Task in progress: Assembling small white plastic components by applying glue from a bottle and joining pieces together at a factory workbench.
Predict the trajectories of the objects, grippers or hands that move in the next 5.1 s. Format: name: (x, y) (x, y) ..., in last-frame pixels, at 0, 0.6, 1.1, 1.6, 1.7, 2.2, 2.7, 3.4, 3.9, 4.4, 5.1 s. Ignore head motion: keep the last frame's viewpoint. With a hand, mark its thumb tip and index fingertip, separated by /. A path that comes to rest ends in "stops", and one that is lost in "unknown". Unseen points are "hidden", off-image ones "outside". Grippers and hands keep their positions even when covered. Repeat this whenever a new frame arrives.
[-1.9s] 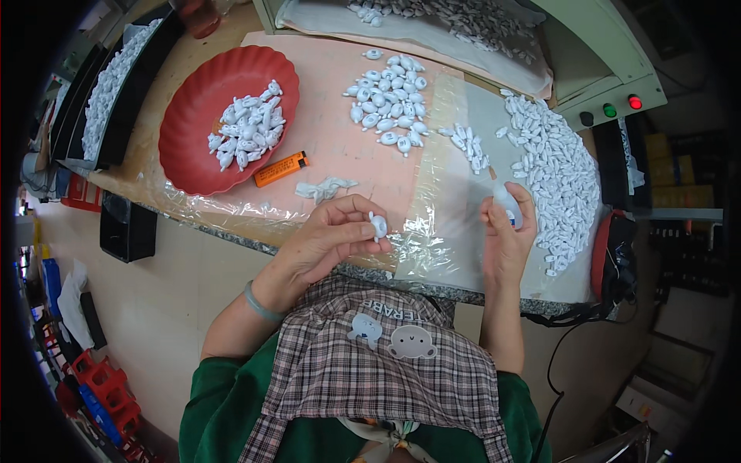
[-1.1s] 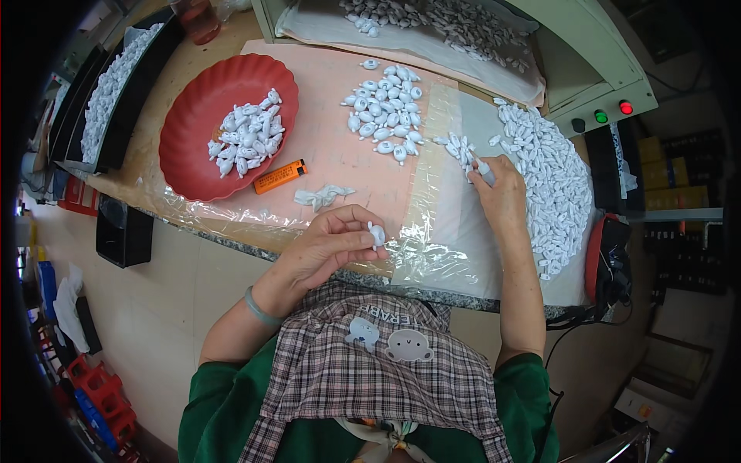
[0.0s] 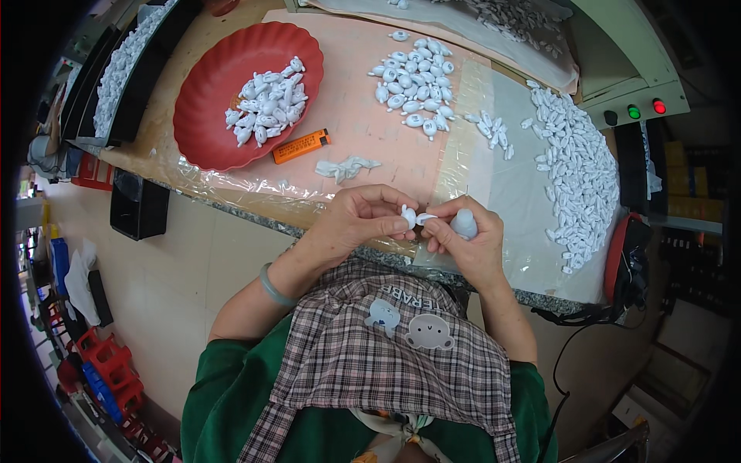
translucent glue bottle: (464, 223) (457, 268) (456, 283) (451, 270) (451, 266) (441, 284) (443, 269) (453, 239) (450, 236) (446, 228) (457, 235)
rounded white plastic body: (409, 216) (409, 259) (408, 269) (405, 253) (406, 244) (408, 254) (408, 242) (406, 229) (406, 231) (401, 220) hidden
small tapered white plastic piece: (425, 218) (421, 261) (419, 271) (416, 256) (417, 249) (412, 258) (413, 246) (418, 230) (414, 232) (409, 225) hidden
left hand: (404, 223)/(414, 207) (406, 271)/(415, 250) (405, 283)/(416, 261) (400, 263)/(412, 242) (402, 253)/(411, 233) (402, 255)/(408, 242) (400, 245)/(409, 233) (400, 239)/(410, 217) (403, 238)/(410, 226) (396, 226)/(399, 216) (374, 104)/(377, 89)
right hand: (429, 221)/(432, 214) (419, 265)/(427, 257) (415, 278)/(426, 267) (416, 259)/(424, 252) (414, 256)/(424, 247) (409, 265)/(421, 252) (411, 252)/(423, 243) (423, 233)/(422, 228) (421, 231)/(419, 229) (421, 224)/(418, 225) (431, 229)/(432, 229)

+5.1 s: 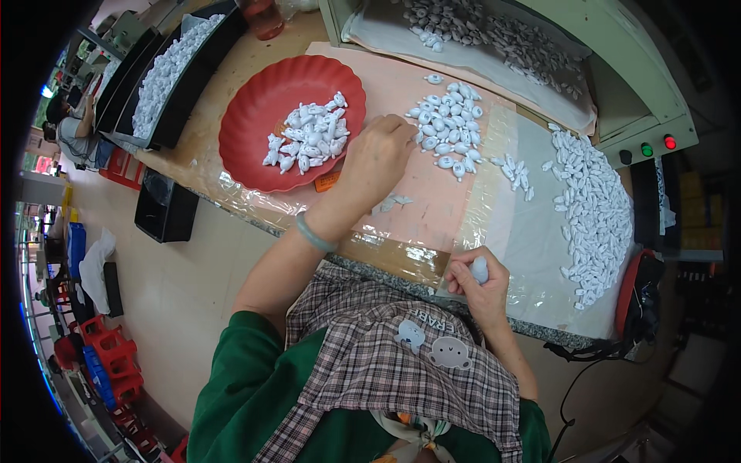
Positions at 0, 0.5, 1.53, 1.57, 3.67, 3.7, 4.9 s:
translucent glue bottle: (478, 270) (476, 270) (506, 258) (507, 258) (509, 268) (509, 268) (527, 241)
rounded white plastic body: hidden (415, 141) (439, 235) (440, 235) (441, 253) (441, 253) (434, 243)
left hand: (410, 145)/(413, 131) (415, 147)/(419, 132) (429, 234)/(447, 217) (430, 234)/(447, 218) (434, 247)/(452, 242) (434, 246)/(451, 242) (426, 243)/(440, 233)
right hand: (455, 263)/(455, 263) (452, 264)/(453, 262) (497, 258)/(508, 241) (498, 257)/(510, 240) (511, 273)/(522, 243) (511, 274)/(522, 243) (514, 243)/(530, 226)

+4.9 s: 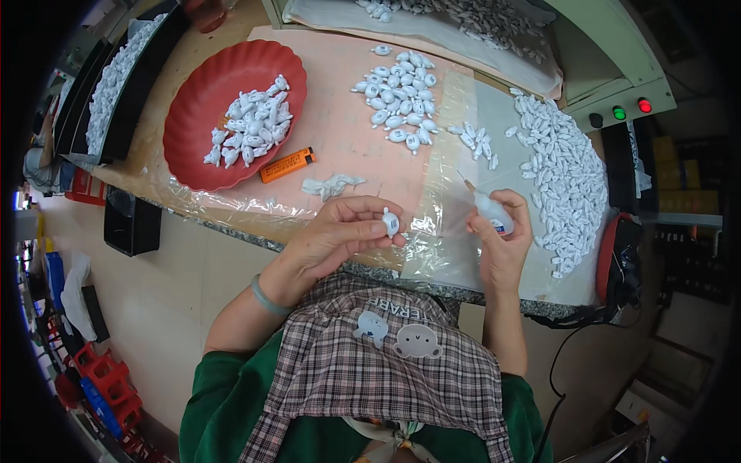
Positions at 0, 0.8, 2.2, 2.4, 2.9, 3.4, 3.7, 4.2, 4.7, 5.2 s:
translucent glue bottle: (493, 212) (508, 167) (448, 244) (447, 248) (441, 268) (440, 295) (440, 296) (439, 274) (438, 249) (446, 237)
rounded white plastic body: (390, 223) (385, 217) (398, 233) (399, 237) (397, 256) (398, 278) (398, 278) (395, 257) (391, 240) (393, 246)
small tapered white plastic piece: hidden hidden (416, 235) (416, 240) (411, 256) (410, 277) (409, 278) (409, 258) (405, 240) (405, 242)
left hand: (381, 224)/(397, 212) (377, 220)/(389, 206) (394, 245)/(403, 224) (393, 247)/(403, 227) (392, 263)/(404, 245) (392, 284)/(404, 267) (392, 286)/(405, 268) (391, 269)/(400, 250) (384, 243)/(397, 221) (383, 230)/(398, 237)
right hand: (479, 215)/(495, 196) (501, 165)/(510, 157) (419, 241)/(423, 233) (418, 247)/(423, 238) (411, 261)/(417, 250) (412, 278)/(415, 270) (413, 278)/(414, 271) (408, 261)/(415, 251) (405, 247)/(410, 235) (412, 240)/(416, 234)

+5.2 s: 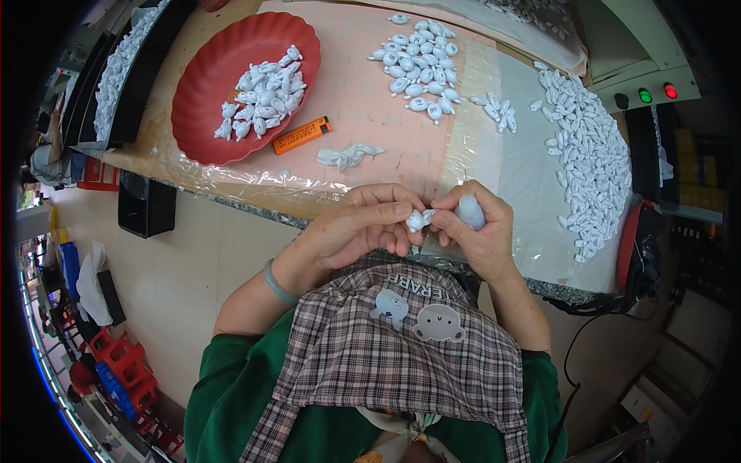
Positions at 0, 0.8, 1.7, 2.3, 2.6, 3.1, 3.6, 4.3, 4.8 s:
translucent glue bottle: (470, 212) (464, 227) (477, 217) (429, 199) (427, 200) (429, 195) (428, 198) (448, 191) (448, 203)
rounded white plastic body: (415, 220) (417, 213) hidden hidden hidden (388, 202) (393, 205) hidden hidden
small tapered white plastic piece: (427, 216) (434, 214) hidden hidden hidden (391, 196) hidden hidden hidden
left hand: (404, 203)/(419, 211) (412, 225)/(423, 199) (421, 231)/(436, 213) (388, 225)/(391, 212) (384, 225)/(389, 212) (387, 219)/(394, 193) (385, 214)/(390, 199) (265, 118)/(261, 92) (329, 129)/(335, 115)
right hand: (434, 215)/(438, 208) (429, 220)/(437, 208) (443, 213)/(450, 208) (397, 205)/(401, 196) (389, 208)/(401, 190) (394, 198)/(404, 196) (395, 205)/(402, 201) (416, 196)/(417, 181) (420, 204)/(421, 194)

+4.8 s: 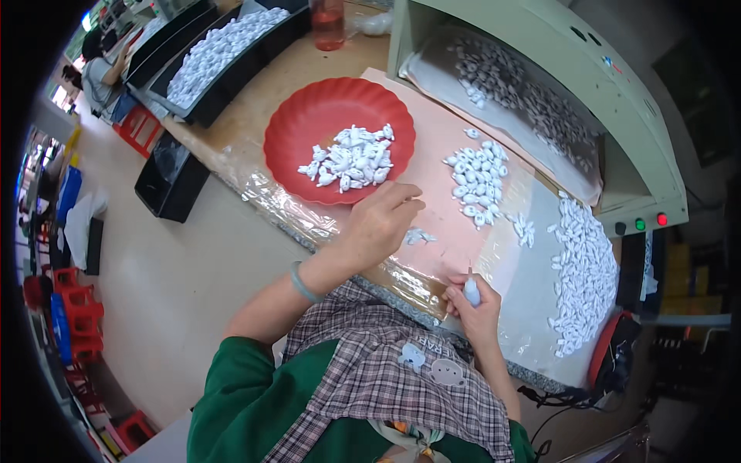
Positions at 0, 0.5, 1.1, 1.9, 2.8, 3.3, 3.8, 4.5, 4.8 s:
translucent glue bottle: (471, 291) (473, 289) (485, 284) (487, 294) (513, 280) (515, 297) (507, 302) stops
rounded white plastic body: hidden hidden (473, 201) (456, 249) (446, 270) (442, 279) (444, 282) (446, 288) (445, 289)
left hand: (407, 211)/(417, 202) (452, 190)/(456, 184) (461, 209)/(473, 197) (450, 247)/(463, 238) (437, 273)/(454, 262) (434, 279)/(449, 267) (435, 281)/(451, 269) (436, 285)/(454, 277) (438, 287)/(453, 282)
right hand: (451, 287)/(452, 279) (454, 287)/(455, 280) (464, 280)/(466, 274) (490, 282)/(490, 266) (513, 279)/(521, 266) (527, 299)/(527, 275) (515, 305)/(521, 280) (510, 309)/(517, 285) (509, 314)/(521, 288)

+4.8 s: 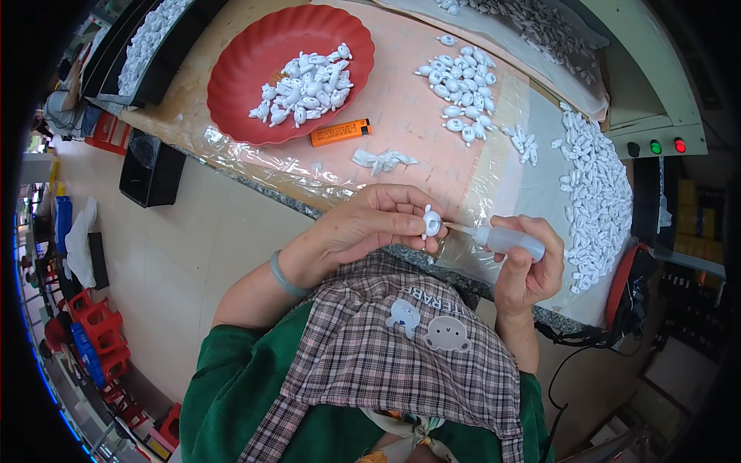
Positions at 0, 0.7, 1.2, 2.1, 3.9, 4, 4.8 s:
translucent glue bottle: (509, 242) (500, 249) (542, 205) (545, 161) (485, 252) stops
rounded white plastic body: (432, 222) (425, 212) (419, 209) (421, 205) (445, 248) (444, 250) (445, 253)
left hand: (422, 221)/(441, 212) (420, 215)/(429, 206) (413, 212)/(421, 200) (413, 208)/(421, 196) (431, 259)/(439, 246) (431, 261)/(438, 248) (431, 275)/(438, 258)
right hand: (515, 251)/(528, 215) (500, 258)/(516, 224) (534, 205)/(545, 190) (537, 161)/(542, 150) (451, 251)/(457, 247) (451, 252)/(457, 248) (452, 255)/(461, 252)

